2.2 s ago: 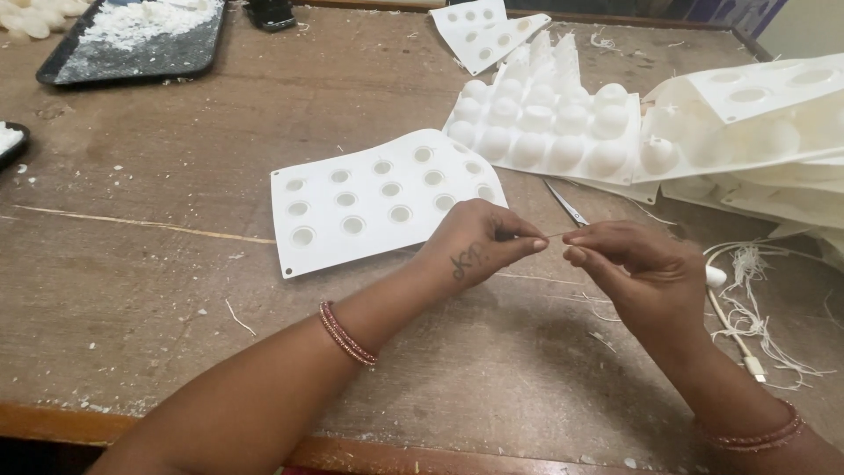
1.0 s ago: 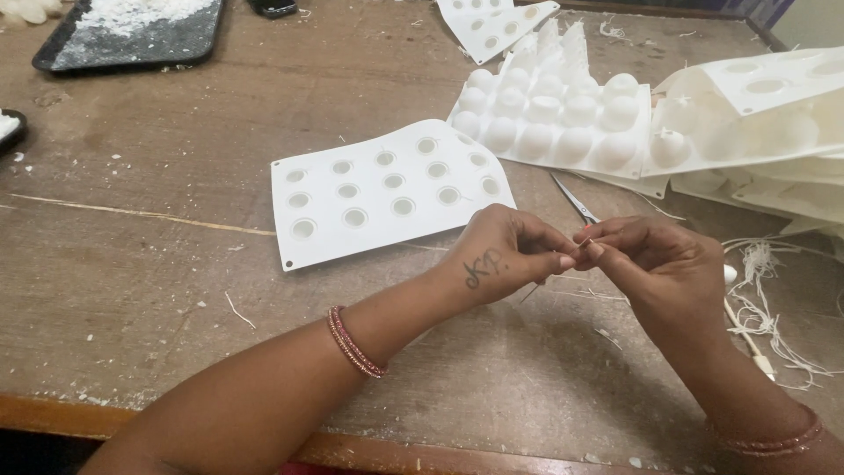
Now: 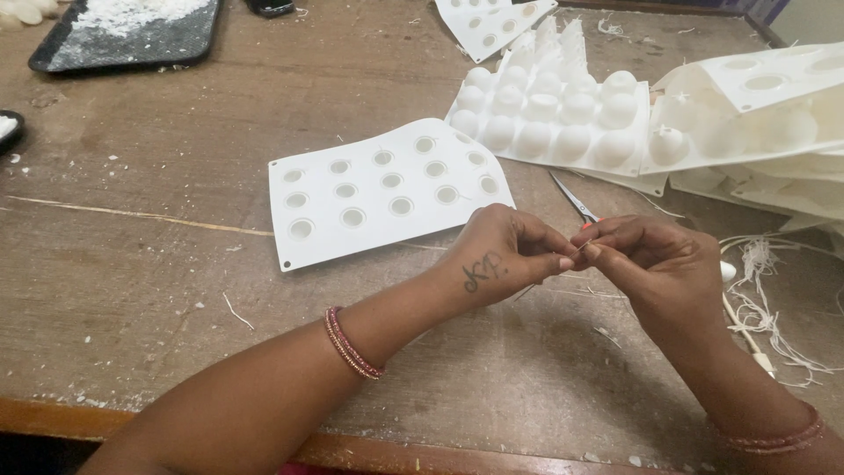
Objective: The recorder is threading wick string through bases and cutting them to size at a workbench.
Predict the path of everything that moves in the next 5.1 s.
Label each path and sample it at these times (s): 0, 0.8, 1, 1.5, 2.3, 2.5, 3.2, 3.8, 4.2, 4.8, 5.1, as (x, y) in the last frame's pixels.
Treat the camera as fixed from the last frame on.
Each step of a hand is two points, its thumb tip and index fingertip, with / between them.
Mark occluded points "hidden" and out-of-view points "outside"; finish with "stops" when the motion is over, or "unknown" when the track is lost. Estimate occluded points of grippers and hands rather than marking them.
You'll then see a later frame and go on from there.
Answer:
long metal needle: (538, 278) (550, 262) (550, 259) (553, 259) (553, 282) stops
left hand: (571, 266)/(570, 256) (575, 247)/(574, 242) (572, 247)/(565, 242) (575, 245)/(566, 245) (579, 264)/(572, 263) (579, 264)/(571, 264) (579, 265)/(567, 268) (579, 266)/(570, 267) (582, 268)/(573, 265) (579, 271)/(574, 266) (571, 257)/(566, 251)
right hand: (590, 252)/(591, 255) (582, 249)/(585, 248) (574, 253)/(576, 247) (577, 252)/(577, 244) (599, 244)/(595, 241) (599, 245)/(595, 243) (599, 248)/(597, 243) (598, 246)/(595, 243) (600, 247)/(596, 244) (591, 253)/(583, 249) (576, 260)/(568, 255)

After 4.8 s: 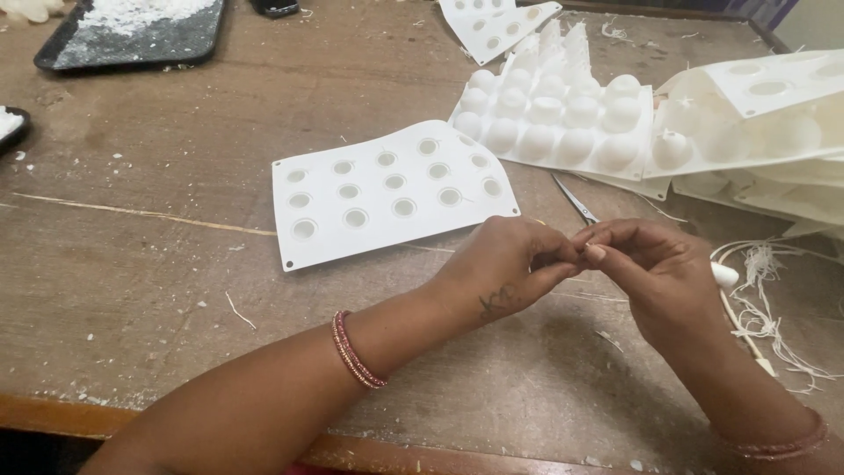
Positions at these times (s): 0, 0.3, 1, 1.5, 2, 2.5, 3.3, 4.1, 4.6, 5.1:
white silicone mold with 15 round cavities: (393, 190) (393, 190) (393, 190) (393, 190) (393, 190) (393, 190) (396, 190) (469, 202) (477, 203) (488, 212)
long metal needle: (550, 283) (549, 283) (573, 288) (579, 254) (585, 222) (623, 196) (607, 199) (508, 258) (513, 262) (518, 269)
white wick string: (583, 251) (570, 251) (556, 253) (558, 263) (565, 265) (588, 259) (581, 261) (545, 320) stops
left hand: (581, 272)/(575, 267) (573, 258)/(568, 252) (542, 252)/(537, 253) (552, 267)/(548, 266) (553, 274)/(554, 271) (394, 158)/(384, 160) (408, 248)/(391, 218) (495, 203)/(484, 222) (498, 210)/(489, 228) (510, 230)/(503, 230)
right hand: (593, 254)/(585, 250) (577, 261)/(569, 255) (572, 262)/(573, 250) (576, 267)/(570, 254) (579, 265)/(578, 258) (601, 248)/(599, 243) (592, 255)/(590, 245) (541, 308)/(524, 283) (542, 302)/(524, 281) (535, 304)/(525, 285)

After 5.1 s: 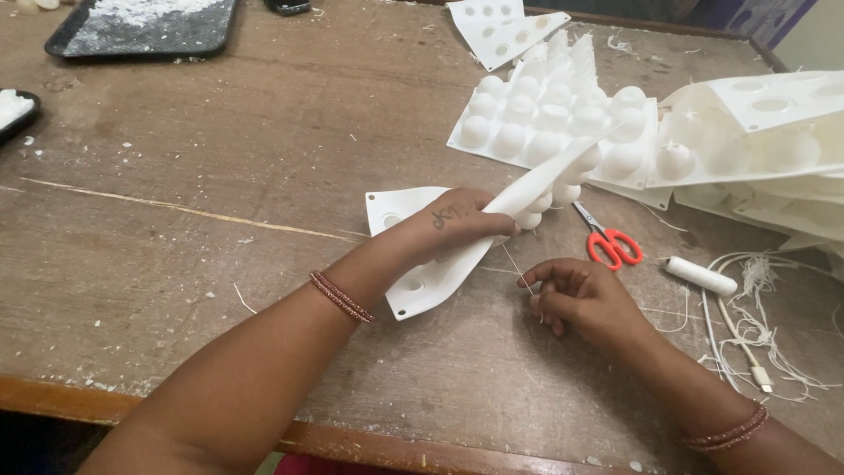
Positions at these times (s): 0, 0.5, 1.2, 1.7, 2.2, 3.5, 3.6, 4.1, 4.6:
white silicone mold with 15 round cavities: (494, 214) (500, 221) (531, 258) (543, 245) (529, 260) (530, 265) stops
long metal needle: (520, 272) (521, 275) hidden hidden (541, 221) (681, 194) hidden hidden hidden
white wick string: (542, 318) (538, 318) (663, 323) hidden hidden (662, 238) (671, 241) stops
left hand: (513, 232)/(506, 233) (523, 243)/(515, 221) (542, 294)/(539, 263) (533, 280)/(527, 248) (529, 305)/(530, 270) (518, 315)/(509, 290) (526, 326)/(512, 286) (549, 268)/(526, 258) (487, 237)/(490, 202)
right hand: (536, 306)/(526, 288) (537, 306)/(526, 290) (541, 287)/(543, 271) (596, 248)/(591, 229) (640, 271)/(630, 246) (681, 202)/(685, 194) (709, 199)/(709, 198) (669, 285)/(674, 273) (672, 290)/(672, 278)

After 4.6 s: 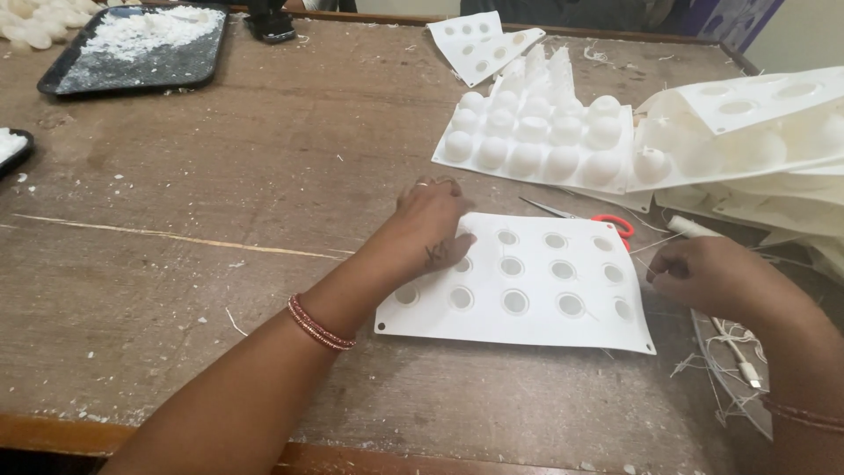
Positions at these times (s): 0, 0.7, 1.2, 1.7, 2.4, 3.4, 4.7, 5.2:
white silicone mold with 15 round cavities: (512, 277) (513, 273) (502, 254) (503, 215) (504, 199) (501, 201) (377, 116) (410, 201)
orange-handled scissors: (588, 220) (588, 220) (588, 220) (597, 229) (676, 177) (573, 266) (608, 234) (544, 286)
white wick string: (649, 244) (641, 247) (637, 246) (559, 248) (591, 246) (570, 240) (544, 237) (544, 237)
left hand: (470, 245)/(472, 211) (483, 353)/(487, 284) (489, 279)/(491, 259) (500, 237)/(485, 234) (500, 221)/(489, 230) (504, 218)/(487, 227) (390, 116)/(364, 126) (481, 241)/(425, 233)
right hand: (656, 288)/(657, 276) (657, 272)/(655, 250) (649, 268)/(646, 260) (609, 238)/(611, 228) (678, 206)/(702, 202) (582, 288)/(609, 271) (616, 254)/(653, 235) (562, 283)/(561, 265)

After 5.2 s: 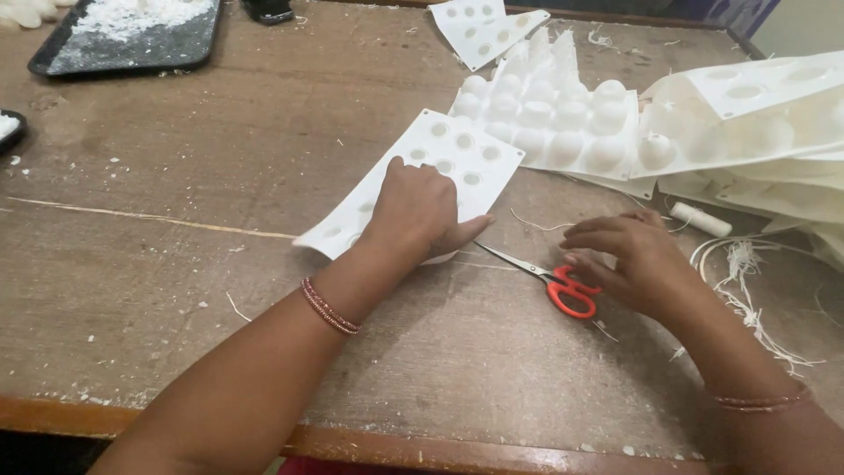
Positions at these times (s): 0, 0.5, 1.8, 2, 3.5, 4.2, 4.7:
long metal needle: hidden hidden hidden (520, 230) (527, 264) stops
white wick string: (543, 228) (584, 204) (565, 243) (562, 250) (538, 265) (554, 249) (558, 239)
left hand: (482, 230)/(426, 221) (525, 245)/(503, 240) (515, 241)/(525, 239) (516, 260)/(525, 249) (532, 268)/(524, 272) (525, 265)/(532, 252) (536, 278)/(545, 258)
right hand: (563, 273)/(562, 255) (597, 224)/(591, 212) (603, 242)/(596, 232) (582, 260)/(568, 250) (548, 272)/(540, 259) (563, 260)/(564, 255) (569, 242)/(571, 245)

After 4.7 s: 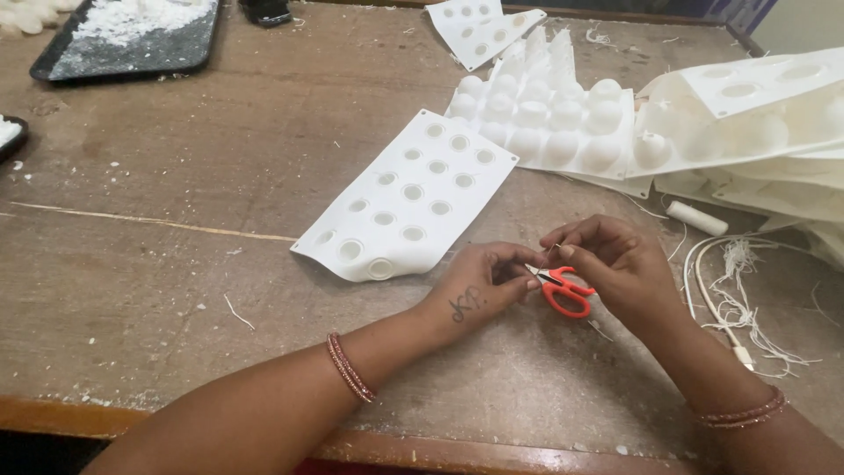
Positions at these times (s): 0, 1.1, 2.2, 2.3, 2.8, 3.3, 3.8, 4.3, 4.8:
long metal needle: (521, 268) (505, 261) (505, 259) (505, 259) (505, 259) (506, 259) (528, 277) (550, 294) (572, 311)
white wick string: (557, 247) (556, 257) (557, 259) (557, 259) (558, 257) (556, 257) (552, 264) (544, 270) (539, 273)
left hand: (534, 285)/(544, 265) (540, 289)/(550, 273) (536, 290)/(547, 274) (537, 289)/(548, 273) (538, 291)/(549, 275) (538, 291)/(550, 273) (543, 276)/(546, 258) (548, 283)/(538, 273) (525, 267)/(522, 264)
right hand: (568, 249)/(569, 253) (564, 258)/(569, 265) (566, 260)/(569, 267) (566, 261)/(568, 267) (565, 262)/(568, 265) (566, 262)/(566, 265) (562, 265)/(556, 266) (554, 279)/(546, 285) (559, 277)/(548, 270)

